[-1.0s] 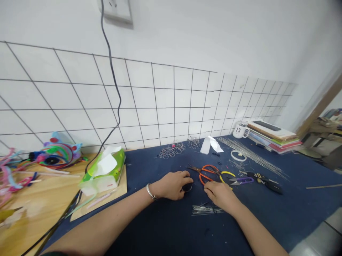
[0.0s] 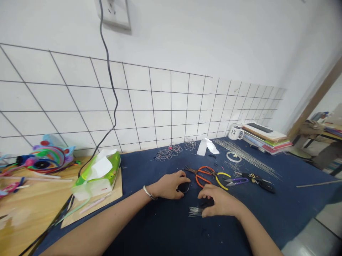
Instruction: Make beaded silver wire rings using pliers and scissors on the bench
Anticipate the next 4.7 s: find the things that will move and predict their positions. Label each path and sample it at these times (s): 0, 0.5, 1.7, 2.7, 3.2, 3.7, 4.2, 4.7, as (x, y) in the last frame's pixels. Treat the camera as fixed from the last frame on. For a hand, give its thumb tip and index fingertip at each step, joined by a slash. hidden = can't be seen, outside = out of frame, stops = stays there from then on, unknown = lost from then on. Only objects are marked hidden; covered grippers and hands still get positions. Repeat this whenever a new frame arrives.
bundle of short straight silver wires: (199, 212) (200, 208) (200, 207) (201, 203) (200, 205) (197, 203) (204, 197) (199, 201)
small silver wire coil: (184, 187) (184, 182) (185, 181) (182, 179) stops
left hand: (183, 195)/(191, 181) (185, 187)/(188, 175) (184, 180)/(189, 178) (192, 198)/(197, 198) (192, 205)/(198, 205) (189, 187)/(192, 189) (187, 182)/(191, 181) (189, 187)/(194, 188)
right hand: (204, 216)/(201, 200) (208, 209)/(206, 209) (207, 209)/(208, 208) (205, 199)/(204, 201) (206, 207)/(206, 204) (206, 199)/(205, 202) (211, 195)/(209, 197) (208, 200)/(206, 201)

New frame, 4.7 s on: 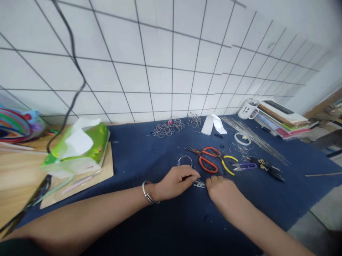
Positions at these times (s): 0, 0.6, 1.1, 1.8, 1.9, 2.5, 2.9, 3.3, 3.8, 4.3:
bundle of short straight silver wires: (202, 184) (202, 174) (207, 174) (213, 173) (212, 171) (211, 168) (201, 179) (202, 188) (207, 186) (206, 186)
left hand: (195, 177)/(201, 177) (193, 171)/(198, 172) (195, 174)/(199, 167) (195, 173)/(197, 173) (193, 173)/(197, 174) (194, 183)/(199, 181) (193, 185)/(194, 190) (194, 191)/(195, 192) (195, 195)/(202, 195) (198, 188)/(204, 182)
right hand: (214, 187)/(212, 188) (215, 185)/(209, 181) (214, 183)/(215, 185) (219, 181)/(220, 185) (218, 179)/(217, 183) (216, 172)/(218, 176) (210, 183)/(209, 182) (205, 183)/(202, 178) (207, 167)/(203, 155) (217, 158)/(212, 155)

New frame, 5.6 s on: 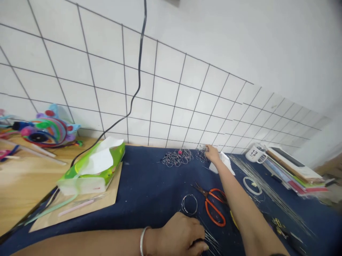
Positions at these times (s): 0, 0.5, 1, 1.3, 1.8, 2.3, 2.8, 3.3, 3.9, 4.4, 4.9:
tangled clump of bent silver wires: (202, 154) (211, 151) (205, 201) (201, 204) (204, 194) (212, 189) (217, 196) (216, 203) (207, 208) (205, 208) (211, 198)
left hand: (206, 250)/(198, 246) (199, 215)/(202, 215) (199, 204)/(201, 192) (195, 204)/(196, 199) (189, 188)/(190, 186) (192, 193)/(192, 191) (198, 204)/(202, 198) (199, 204)/(202, 200) (203, 211)/(199, 205) (196, 198)/(192, 200) (196, 197)/(195, 194)
right hand: (206, 152)/(206, 147) (217, 150)/(215, 150) (217, 193)/(215, 193) (213, 196)/(207, 197) (226, 191)/(221, 194) (234, 189)/(228, 192) (235, 189)/(228, 185) (237, 194)/(230, 191) (216, 210)/(214, 205) (215, 209)/(218, 204) (222, 202)/(224, 198)

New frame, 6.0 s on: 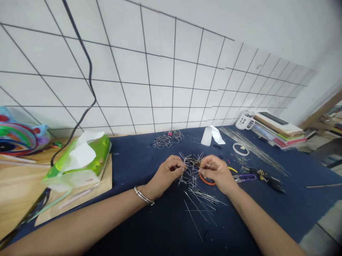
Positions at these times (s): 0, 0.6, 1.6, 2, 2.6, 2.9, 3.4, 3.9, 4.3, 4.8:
tangled clump of bent silver wires: (191, 171) (195, 167) (194, 173) (196, 164) (196, 164) (196, 165) (195, 162) (193, 162) (193, 158) (193, 158)
left hand: (185, 168)/(185, 170) (180, 161)/(182, 162) (193, 189)/(197, 177) (187, 174)/(190, 174) (187, 173)/(189, 170) (187, 174)/(189, 170) (185, 167)/(185, 164) (186, 169)/(186, 166) (183, 164)/(182, 164) (183, 167)/(183, 168)
right hand: (202, 171)/(204, 167) (212, 164)/(211, 159) (208, 163)/(206, 162) (213, 159)/(210, 158) (215, 157)/(210, 158) (215, 159)/(209, 158) (211, 166)/(211, 157) (206, 172)/(204, 169) (209, 168)/(204, 160) (210, 167)/(207, 168)

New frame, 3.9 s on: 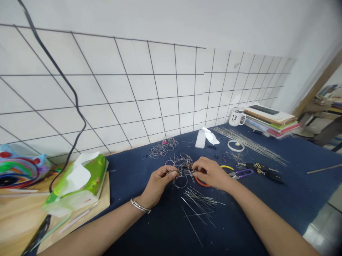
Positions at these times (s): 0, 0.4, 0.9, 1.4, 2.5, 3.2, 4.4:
bundle of short straight silver wires: (201, 201) (201, 201) (201, 201) (201, 201) (201, 201) (201, 201) (195, 205)
tangled clump of bent silver wires: (183, 166) (183, 162) (183, 162) (184, 164) (199, 137) (187, 135) (187, 135)
left hand: (176, 173)/(177, 171) (173, 169)/(173, 170) (172, 172)/(174, 173) (176, 176)/(175, 177) (170, 169)/(173, 166) (169, 167)/(173, 166) (178, 192)/(182, 183)
right hand: (196, 174)/(193, 171) (199, 169)/(193, 162) (200, 168)/(197, 169) (196, 171)/(194, 174) (209, 143)/(210, 144) unknown

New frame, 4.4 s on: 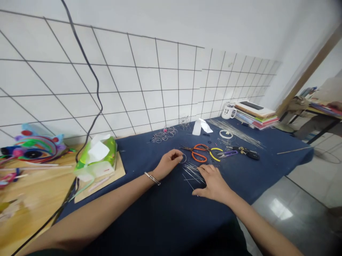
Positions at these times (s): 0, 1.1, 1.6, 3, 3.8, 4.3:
bundle of short straight silver wires: (193, 173) (204, 173) (197, 165) (197, 160) (200, 164) (203, 151)
left hand: (182, 159)/(184, 154) (197, 174)/(200, 174) (190, 166)/(192, 167) (202, 165)/(203, 168) (205, 166)/(205, 173) (206, 154)/(206, 157)
right hand: (195, 192)/(198, 168) (215, 175)/(213, 175) (218, 172)/(217, 172) (210, 161)/(207, 164) (205, 159)/(205, 161) (211, 148)/(208, 145)

